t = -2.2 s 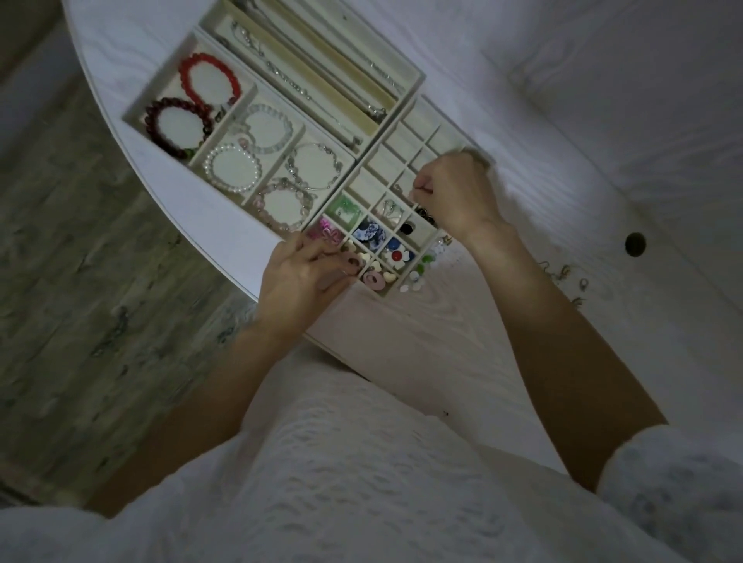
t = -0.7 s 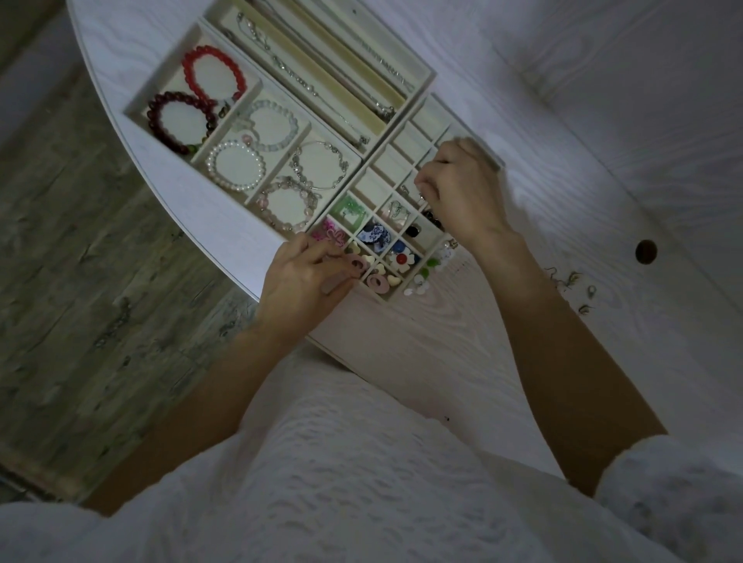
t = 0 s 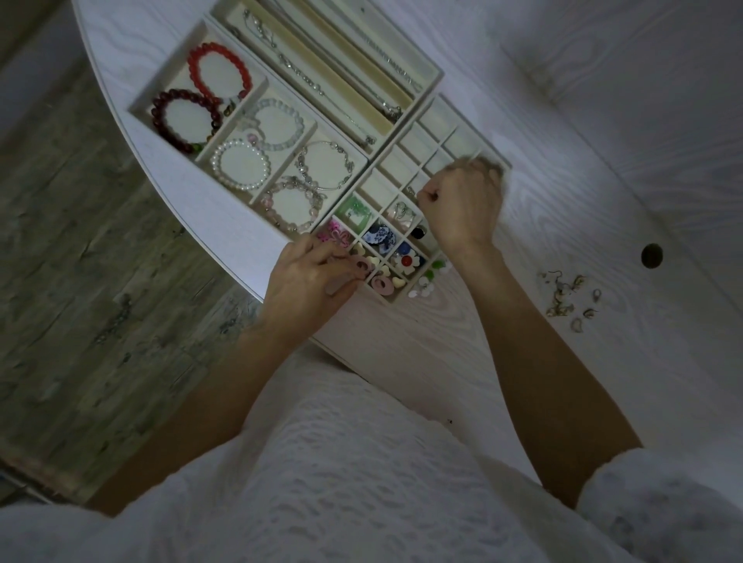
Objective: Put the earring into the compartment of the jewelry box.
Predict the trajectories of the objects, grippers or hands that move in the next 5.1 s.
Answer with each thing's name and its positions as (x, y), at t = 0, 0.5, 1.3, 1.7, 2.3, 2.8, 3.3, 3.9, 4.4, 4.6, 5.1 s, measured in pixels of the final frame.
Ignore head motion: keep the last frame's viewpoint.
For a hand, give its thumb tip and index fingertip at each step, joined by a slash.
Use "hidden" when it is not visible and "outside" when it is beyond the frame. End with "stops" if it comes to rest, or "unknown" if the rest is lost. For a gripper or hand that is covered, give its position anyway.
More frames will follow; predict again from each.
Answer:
green and white flower earring: (421, 287) (421, 287) (421, 287) (421, 287) (450, 289) (411, 215) (372, 188) (373, 187) (379, 195) stops
left hand: (360, 277)/(359, 269) (361, 276)/(360, 270) (371, 274)/(369, 268) (402, 293)/(406, 281) (449, 313)/(454, 288) (404, 221)/(403, 215) (344, 194)/(344, 186) (361, 194)/(359, 187) (362, 200)/(366, 193) (360, 199)/(365, 191) (350, 199)/(356, 188)
right hand: (431, 181)/(430, 189) (436, 190)/(428, 206) (531, 238)/(520, 244) (424, 307)/(436, 282) (461, 295)/(453, 292) (417, 215)/(412, 203) (429, 179)/(418, 165) (387, 199)/(382, 201) (379, 184)/(379, 179) (381, 189)/(379, 187) (381, 192)/(377, 186)

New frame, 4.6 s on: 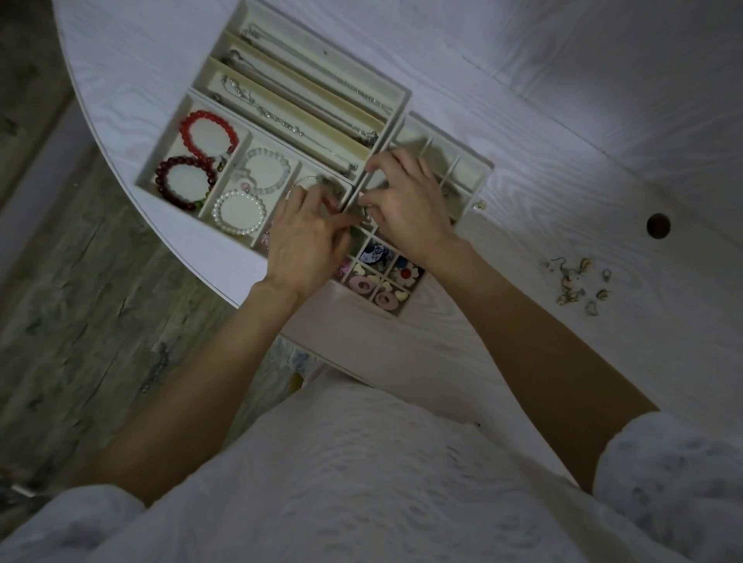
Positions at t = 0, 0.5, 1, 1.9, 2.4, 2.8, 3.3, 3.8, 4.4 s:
green and white flower earring: (439, 268) (439, 268) (439, 268) (439, 268) (439, 268) (439, 268) (439, 268) (439, 268) (464, 291)
left hand: (350, 224)/(355, 215) (340, 226)/(346, 214) (343, 224)/(348, 217) (345, 224)/(349, 214) (348, 221)/(352, 216) (346, 224)/(350, 214) (347, 223)/(352, 212) (419, 281)/(413, 258) (454, 315)/(453, 283)
right hand: (370, 211)/(367, 209) (370, 213)/(366, 208) (361, 214)/(363, 191) (365, 205)/(366, 198) (369, 206)/(368, 197) (368, 198)/(369, 194) (369, 195)/(371, 190) (494, 291)/(488, 277) (475, 303)/(471, 287)

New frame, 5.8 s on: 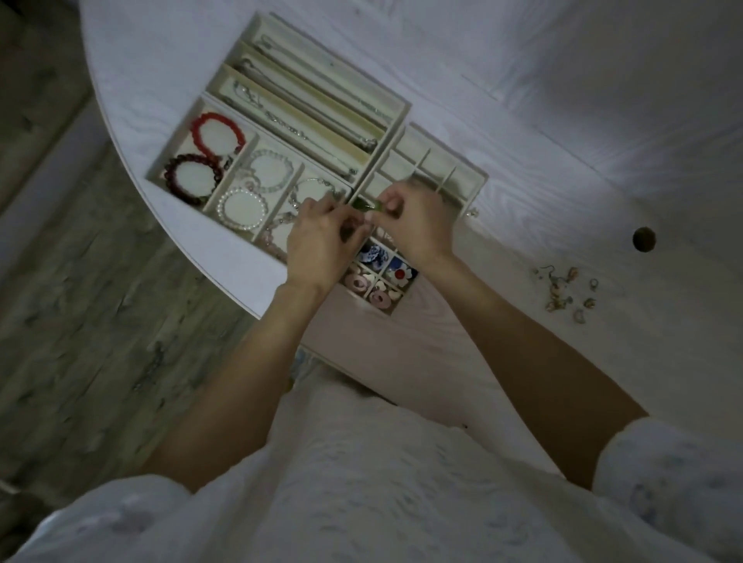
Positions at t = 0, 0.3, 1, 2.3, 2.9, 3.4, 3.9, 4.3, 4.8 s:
left hand: (366, 224)/(356, 218) (349, 234)/(351, 218) (358, 231)/(360, 217) (363, 229)/(357, 224) (359, 235)/(352, 223) (360, 232)/(360, 224) (354, 221)/(351, 212) (353, 214)/(354, 206) (352, 222)/(358, 212)
right hand: (367, 213)/(378, 200) (391, 207)/(387, 197) (362, 209)/(371, 205) (373, 211)/(377, 206) (364, 211)/(367, 204) (389, 207)/(378, 206) (387, 219)/(377, 210) (391, 228)/(382, 218) (387, 222)/(379, 216)

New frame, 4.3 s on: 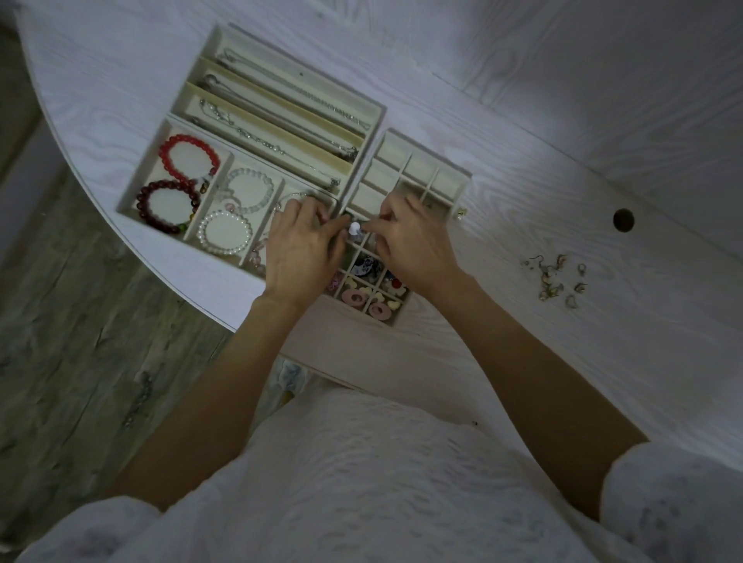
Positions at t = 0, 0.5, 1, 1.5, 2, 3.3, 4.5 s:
small gold and pearl earring: (461, 212) (461, 212) (461, 212) (459, 219) (427, 224) (356, 201) (358, 201)
left hand: (341, 226)/(341, 218) (341, 234)/(345, 223) (399, 274)/(394, 257) (408, 281)/(415, 257) (349, 259)/(345, 243) (329, 226)/(328, 209) (330, 225)/(329, 209)
right hand: (381, 236)/(370, 227) (377, 230)/(367, 225) (473, 257)/(465, 247) (461, 222)/(457, 217) (430, 227)/(425, 224) (363, 190)/(366, 192) (377, 193)/(370, 189)

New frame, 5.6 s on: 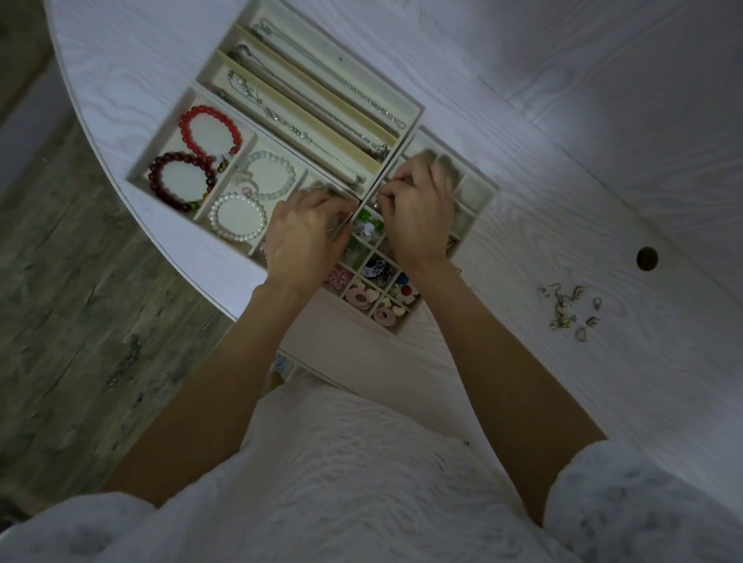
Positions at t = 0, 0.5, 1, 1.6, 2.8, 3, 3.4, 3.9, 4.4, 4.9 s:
small gold and pearl earring: hidden (456, 271) (472, 281) (491, 284) (394, 204) (386, 203) stops
left hand: (349, 225)/(351, 206) (419, 284)/(413, 261) (414, 306)/(430, 281) (417, 300)/(431, 278) (346, 229)/(343, 212) (346, 227)/(345, 209) stops
right hand: (381, 196)/(387, 194) (482, 282)/(488, 264) (471, 283)/(475, 282) (493, 286)/(492, 285) (405, 196)/(402, 197) (393, 199)/(390, 203) (386, 194)/(402, 206) (416, 193)/(402, 205) (410, 189)/(404, 191) (410, 189)/(404, 193)

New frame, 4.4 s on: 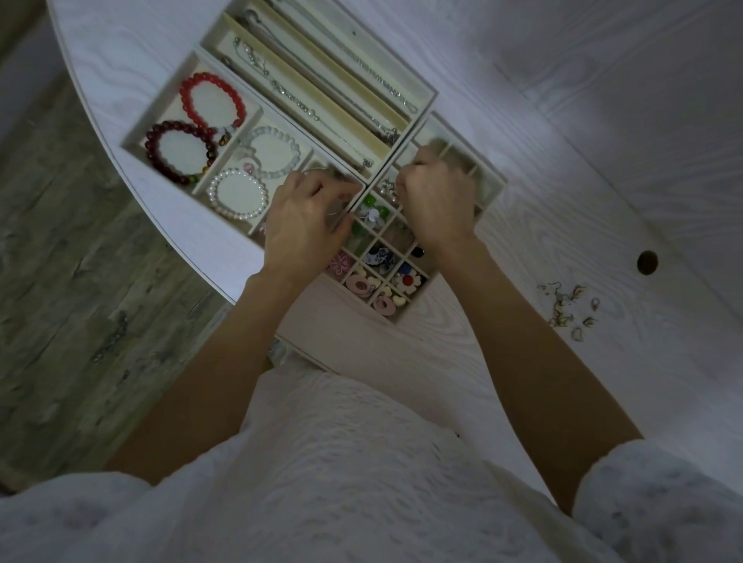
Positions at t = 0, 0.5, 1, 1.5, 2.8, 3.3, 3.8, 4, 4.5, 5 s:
dangling hook earring: (549, 287) (549, 287) (549, 287) (549, 287) (549, 287) (550, 295) (520, 294) (515, 292) (503, 289) (524, 297)
dangling hook earring: (561, 298) (561, 298) (561, 298) (561, 298) (561, 298) (561, 298) (549, 301) (546, 321) (514, 295) (519, 297)
left hand: (348, 212)/(350, 188) (349, 214)/(351, 188) (349, 214)/(353, 188) (349, 215)/(351, 188) (483, 301)/(484, 282) (536, 299)/(543, 293) (515, 299)/(519, 288) (500, 303)/(524, 274) (500, 308)/(496, 280) (527, 306)/(524, 296)
right hand: (418, 177)/(411, 178) (418, 176)/(411, 181) (412, 178)/(412, 182) (409, 165)/(404, 167) (566, 328)/(577, 310) (551, 352)/(554, 342) (554, 310)/(554, 295) (549, 331)/(554, 314) (527, 295)/(518, 284) (508, 311)/(505, 284)

